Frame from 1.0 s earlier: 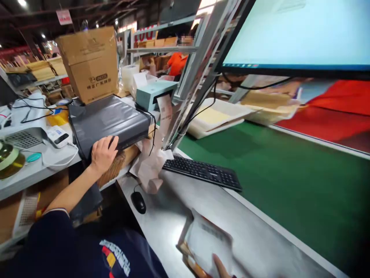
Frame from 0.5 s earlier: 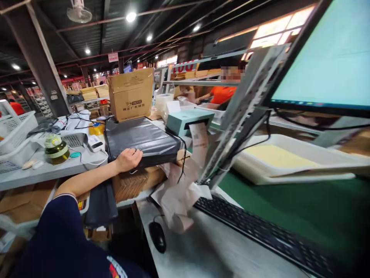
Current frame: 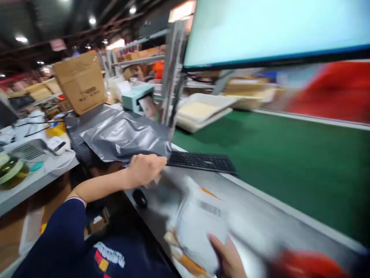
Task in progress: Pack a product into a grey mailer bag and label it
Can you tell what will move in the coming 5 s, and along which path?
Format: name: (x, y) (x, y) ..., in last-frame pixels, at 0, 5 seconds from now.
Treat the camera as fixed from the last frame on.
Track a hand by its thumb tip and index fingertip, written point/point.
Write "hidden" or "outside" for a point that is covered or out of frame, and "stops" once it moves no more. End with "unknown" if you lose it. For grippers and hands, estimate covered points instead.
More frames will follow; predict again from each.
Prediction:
grey mailer bag: (127, 136) (190, 237)
left hand: (161, 163)/(162, 163) (166, 212)/(174, 208)

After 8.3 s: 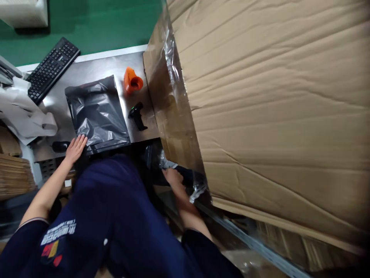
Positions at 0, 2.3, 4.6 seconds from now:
grey mailer bag: (98, 114) (99, 122) hidden
white label backing paper strip: (23, 114) (23, 114) (13, 116)
left hand: (81, 146)/(87, 138) (75, 122)/(71, 121) outside

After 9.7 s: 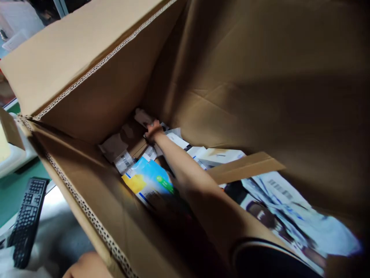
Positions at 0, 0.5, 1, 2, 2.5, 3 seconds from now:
small dark packet with barcode label: (144, 119) (138, 127) (145, 129) outside (76, 250) (74, 255)
right hand: (146, 134)/(146, 126) (143, 133)/(147, 127) (152, 127)/(146, 122) unknown

